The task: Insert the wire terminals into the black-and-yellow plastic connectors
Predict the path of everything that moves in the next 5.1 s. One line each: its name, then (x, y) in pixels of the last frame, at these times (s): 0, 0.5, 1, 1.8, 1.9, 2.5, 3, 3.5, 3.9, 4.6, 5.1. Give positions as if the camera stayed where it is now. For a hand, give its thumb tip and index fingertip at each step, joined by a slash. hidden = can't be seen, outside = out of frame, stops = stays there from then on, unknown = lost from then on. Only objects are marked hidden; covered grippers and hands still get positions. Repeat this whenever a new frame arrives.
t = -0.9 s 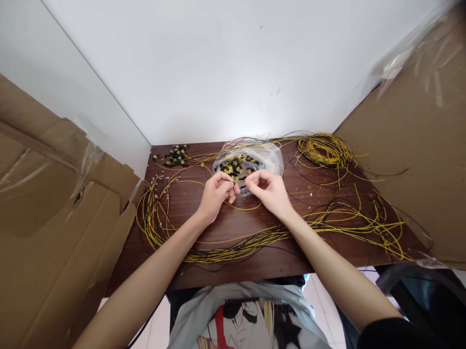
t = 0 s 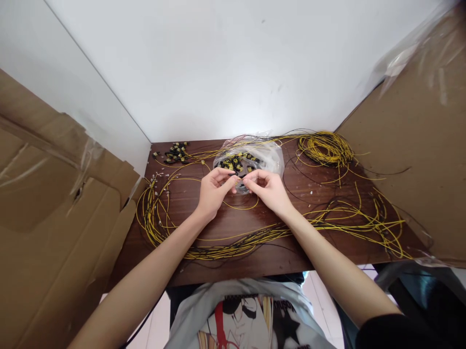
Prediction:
yellow-and-black wire pair: (244, 208) (244, 210) (243, 206) (243, 212) (243, 212) (242, 214) (242, 214) (240, 214) (236, 216) (230, 209) (230, 209)
left hand: (239, 178)/(235, 176) (241, 179)/(235, 177) (240, 178)/(235, 177) (239, 179)/(235, 176) (240, 179)/(235, 177) (240, 178)/(236, 176) (234, 190)/(232, 181) (245, 183)/(243, 182) (245, 182)/(242, 183) (245, 183)/(243, 184) (249, 186)/(246, 187)

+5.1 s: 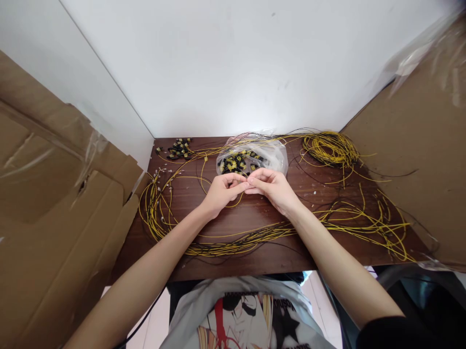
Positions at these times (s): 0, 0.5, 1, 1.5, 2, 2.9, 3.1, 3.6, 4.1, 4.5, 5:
black-and-yellow plastic connector: (247, 179) (247, 179) (246, 179) (248, 178) (247, 177) (252, 173) (254, 171) (246, 177) (243, 177) stops
left hand: (253, 184)/(249, 184) (254, 184)/(247, 187) (253, 186)/(247, 192) (253, 185)/(247, 188) (250, 180)/(245, 181) (247, 179)/(240, 181) (243, 181)/(237, 181) (247, 179)/(242, 181) (247, 176)/(242, 179) (245, 176)/(241, 181) (246, 178)/(245, 181)
right hand: (249, 181)/(250, 181) (249, 179)/(250, 180) (246, 180)/(247, 182) (247, 177)/(248, 182) (246, 179)/(247, 182) (252, 171)/(255, 175) (255, 169)/(257, 173) (247, 176)/(249, 181) (242, 181)/(246, 184) (241, 183)/(244, 185) (246, 179)/(242, 179)

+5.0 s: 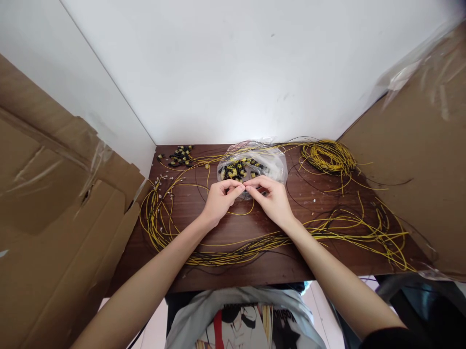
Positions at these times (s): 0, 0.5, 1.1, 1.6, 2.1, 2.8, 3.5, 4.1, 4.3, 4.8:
yellow-and-black wire pair: (242, 214) (241, 214) (243, 215) (243, 218) (243, 219) (243, 216) (242, 215) (245, 208) stops

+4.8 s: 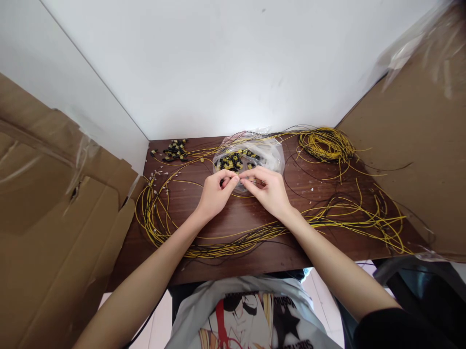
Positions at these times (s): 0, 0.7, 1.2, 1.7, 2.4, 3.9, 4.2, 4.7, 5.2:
yellow-and-black wire pair: (240, 197) (241, 197) (242, 198) (244, 200) (245, 201) (244, 206) stops
left hand: (238, 178)/(239, 183) (234, 177)/(237, 177) (234, 183)/(233, 167) (243, 182)/(244, 177) (240, 180)/(239, 175) (241, 182)/(242, 178) (241, 183)/(243, 178) (244, 185)/(245, 180) (243, 185)/(246, 181)
right hand: (244, 181)/(239, 180) (245, 179)/(244, 182) (246, 177)/(245, 180) (246, 177)/(244, 180) (244, 177)/(244, 181) (243, 181)/(242, 180) (245, 180)/(247, 175) (245, 181)/(252, 175) (245, 181)/(255, 177)

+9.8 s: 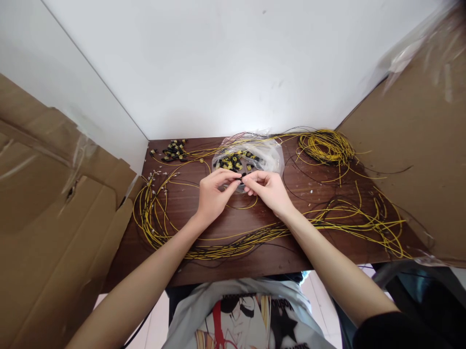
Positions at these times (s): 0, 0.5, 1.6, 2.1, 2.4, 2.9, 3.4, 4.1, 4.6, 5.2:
yellow-and-black wire pair: (243, 207) (243, 207) (235, 210) (229, 205) (231, 205) (229, 211) (228, 220) (228, 215) (229, 209) (229, 206)
black-and-yellow plastic connector: (242, 178) (242, 178) (237, 175) (228, 171) (228, 171) (231, 174) (242, 180) stops
left hand: (239, 183)/(243, 178) (240, 183)/(243, 178) (238, 177)/(240, 173) (229, 169)/(230, 167) (229, 169)/(229, 166) (233, 173)/(235, 166) (246, 186)/(248, 185) (246, 186)/(248, 186) stops
right hand: (242, 179)/(243, 184) (242, 180)/(244, 185) (238, 184)/(240, 190) (238, 188)/(237, 187) (238, 185)/(240, 187) (239, 182)/(240, 186) stops

